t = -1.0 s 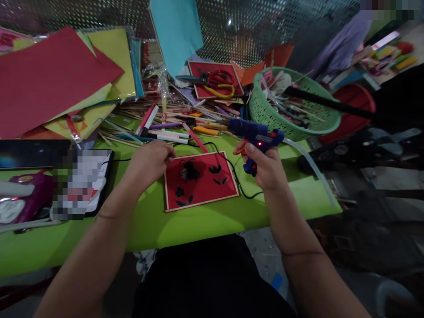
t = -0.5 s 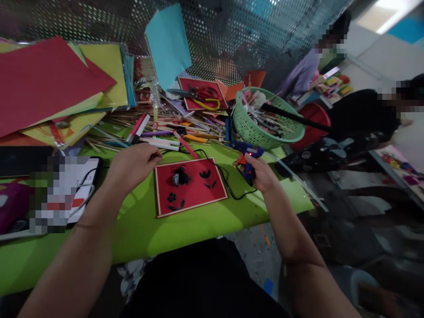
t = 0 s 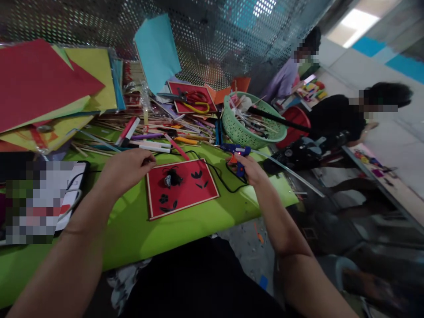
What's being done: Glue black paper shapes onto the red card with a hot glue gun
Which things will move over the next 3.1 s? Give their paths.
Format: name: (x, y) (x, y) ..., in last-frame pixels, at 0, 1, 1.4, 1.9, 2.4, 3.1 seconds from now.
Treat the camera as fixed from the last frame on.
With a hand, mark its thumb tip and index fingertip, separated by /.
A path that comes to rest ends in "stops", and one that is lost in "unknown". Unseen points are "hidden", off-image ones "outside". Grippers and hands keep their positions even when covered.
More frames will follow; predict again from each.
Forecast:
blue hot glue gun: (239, 155) (239, 156) (237, 156) (234, 163) (240, 169) (238, 171)
right hand: (233, 153)/(230, 158) (234, 154)/(233, 164) (233, 152)/(231, 163) (238, 159)/(236, 164) (246, 167)/(245, 175) (233, 191)/(241, 176)

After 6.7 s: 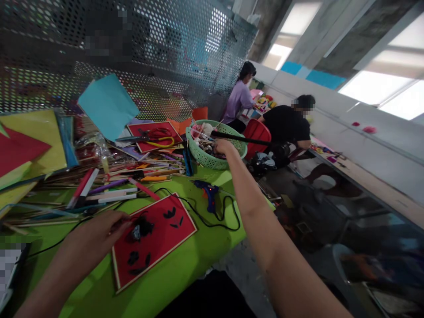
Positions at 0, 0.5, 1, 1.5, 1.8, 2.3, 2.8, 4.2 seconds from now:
small black paper piece: hidden hidden (213, 134) (163, 188) (131, 217) (136, 221) (135, 219) (137, 216)
right hand: (211, 150)/(213, 146) (211, 142)/(212, 145) (212, 141)/(213, 138) (164, 194)/(164, 182) (140, 218)/(131, 213) (141, 223)/(131, 220) (143, 222)/(133, 219) (146, 217)/(142, 220)

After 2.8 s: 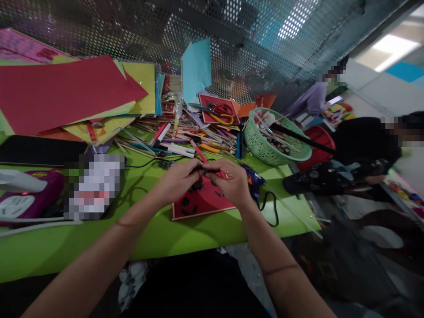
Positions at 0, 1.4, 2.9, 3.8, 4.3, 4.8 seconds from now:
small black paper piece: (201, 168) (205, 165) (207, 166) stops
left hand: (205, 171)/(203, 177) (213, 171)/(210, 168) (212, 171)/(212, 168) stops
right hand: (206, 174)/(202, 167) (211, 170)/(208, 171) (209, 171)/(211, 176) (209, 171)/(215, 180) stops

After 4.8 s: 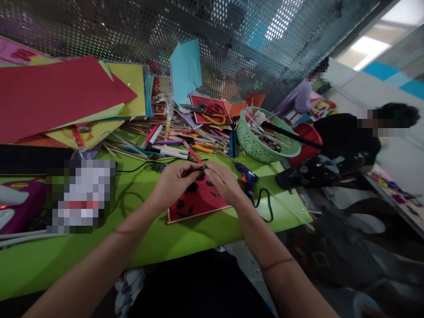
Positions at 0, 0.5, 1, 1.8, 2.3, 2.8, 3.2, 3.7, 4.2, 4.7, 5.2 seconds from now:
right hand: (204, 170)/(210, 180) (205, 171)/(207, 179) (205, 171)/(203, 177) (203, 169)/(203, 177) (202, 172)/(202, 176) (201, 172)/(201, 175) (203, 171)/(202, 175) (201, 171)/(202, 177) (203, 172)/(202, 176) (202, 170)/(203, 177) (203, 170)/(206, 179)

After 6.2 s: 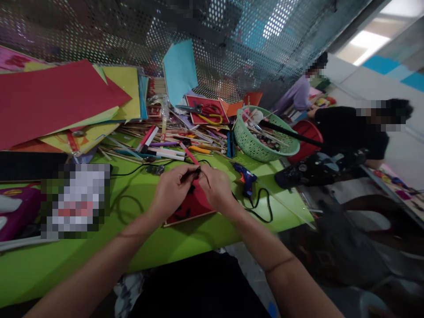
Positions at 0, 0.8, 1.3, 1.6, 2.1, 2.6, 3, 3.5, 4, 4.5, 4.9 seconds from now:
right hand: (201, 174)/(198, 179) (198, 169)/(201, 177) (198, 170)/(197, 176) (199, 170)/(197, 177) (200, 168)/(202, 179) (201, 171)/(202, 180) (197, 169)/(201, 180) (199, 171)/(201, 180) (198, 173)/(200, 181) (164, 200)/(162, 200) (98, 227)/(107, 228)

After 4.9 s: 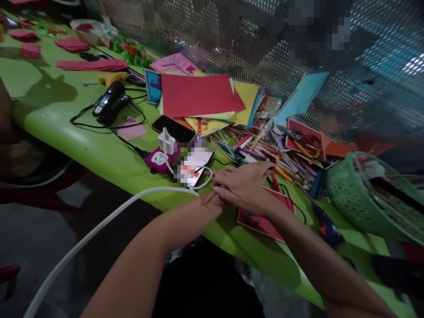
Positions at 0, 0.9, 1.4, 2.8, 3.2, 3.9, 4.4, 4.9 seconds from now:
small black paper piece: hidden hidden (286, 170) (286, 177) (283, 179) (287, 177) (290, 179) (286, 171)
right hand: (214, 188)/(213, 192) (257, 179)/(255, 183) (289, 177)/(288, 184) (286, 181)/(281, 184) (284, 185)/(280, 188) (288, 182)/(284, 187) (299, 183)/(296, 193) (305, 194)/(298, 201)

